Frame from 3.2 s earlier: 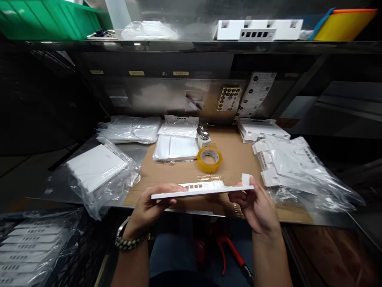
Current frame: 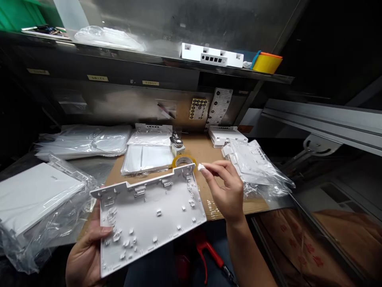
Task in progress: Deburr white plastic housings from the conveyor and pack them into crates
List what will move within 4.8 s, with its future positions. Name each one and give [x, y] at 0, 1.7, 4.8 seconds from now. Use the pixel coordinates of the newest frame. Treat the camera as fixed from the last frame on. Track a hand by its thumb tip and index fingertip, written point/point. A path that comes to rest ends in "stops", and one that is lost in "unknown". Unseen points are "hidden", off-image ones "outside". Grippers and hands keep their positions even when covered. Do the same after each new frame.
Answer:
white plastic housing: [150, 217] [167, 178] [79, 286]
small white sponge: [201, 167] [189, 175] [184, 167]
red air blow gun: [206, 250] [206, 250] [171, 283]
left hand: [112, 219]/[103, 190] [169, 208]/[150, 185] outside
right hand: [206, 172]/[203, 165] [187, 189]/[185, 187] outside

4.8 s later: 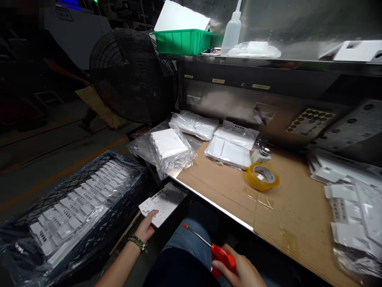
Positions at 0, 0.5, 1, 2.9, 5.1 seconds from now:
white plastic housing: [162, 203] [179, 198] [201, 191] [226, 181] [164, 137]
red air blow gun: [222, 257] [253, 275] [307, 202] [297, 201] [297, 201]
bagged stack of white housings: [169, 148] [169, 148] [169, 148] [169, 148] [171, 161]
right hand: [214, 264]/[218, 265] [250, 281]/[247, 276] [304, 190]/[320, 189] [269, 179]/[252, 178] [181, 152]/[171, 143]

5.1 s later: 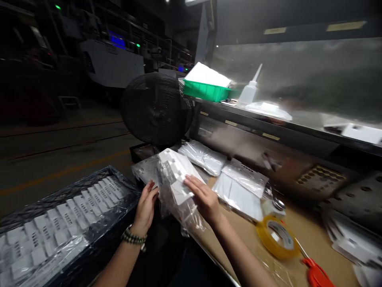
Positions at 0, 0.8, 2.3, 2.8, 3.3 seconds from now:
bagged stack of white housings: [176, 195] [178, 190] [248, 223] [271, 246] [155, 191]
left hand: [158, 188]/[156, 180] [170, 171]/[166, 167] unknown
right hand: [194, 194]/[185, 182] [185, 169]/[188, 171] [235, 240]/[238, 233] unknown

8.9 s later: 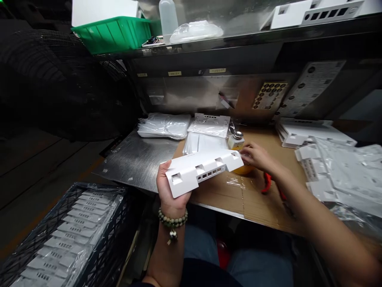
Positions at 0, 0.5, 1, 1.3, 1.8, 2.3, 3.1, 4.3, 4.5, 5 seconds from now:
white plastic housing: [203, 169] [212, 173] [208, 174] [206, 175] [209, 174] [207, 182] [222, 186] [233, 185] [218, 179] [206, 182]
small white sponge: hidden hidden [196, 228] [246, 188] [225, 181] [268, 177] [304, 185] [280, 173] [256, 145] [239, 134]
left hand: [171, 160]/[180, 154] [184, 165]/[197, 157] unknown
right hand: [239, 155]/[243, 154] [207, 213]/[202, 203] [206, 227]/[199, 219] [246, 194]/[247, 190] [230, 185]/[229, 184] [272, 174]/[264, 174] [300, 184]/[293, 185] [282, 170]/[276, 175] [258, 145]/[254, 145] [241, 134]/[239, 135]

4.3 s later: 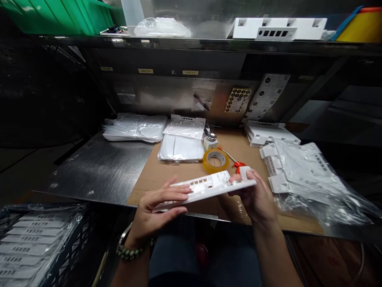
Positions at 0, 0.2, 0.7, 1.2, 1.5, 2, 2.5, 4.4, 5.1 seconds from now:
white plastic housing: [203, 191] [189, 185] [177, 189] [176, 185] [181, 172] [197, 175] [198, 174] [182, 170] [176, 177]
small white sponge: [245, 173] [226, 147] [212, 136] [213, 132] [194, 174] [194, 191] hidden [170, 212] [228, 179]
left hand: [183, 207]/[187, 197] [171, 191]/[174, 184] [170, 204]/[165, 184] [166, 202]/[170, 191] [175, 191]/[179, 180] [190, 196]/[199, 185] [190, 195]/[198, 185] [164, 167]/[176, 153] [140, 175]/[160, 168]
right hand: [246, 171]/[242, 175] [226, 147]/[224, 147] [214, 136]/[212, 137] [215, 133]/[213, 133] [196, 172]/[195, 169] [200, 191]/[198, 192] [201, 189]/[199, 193] [178, 216]/[172, 214] [231, 181]/[227, 178]

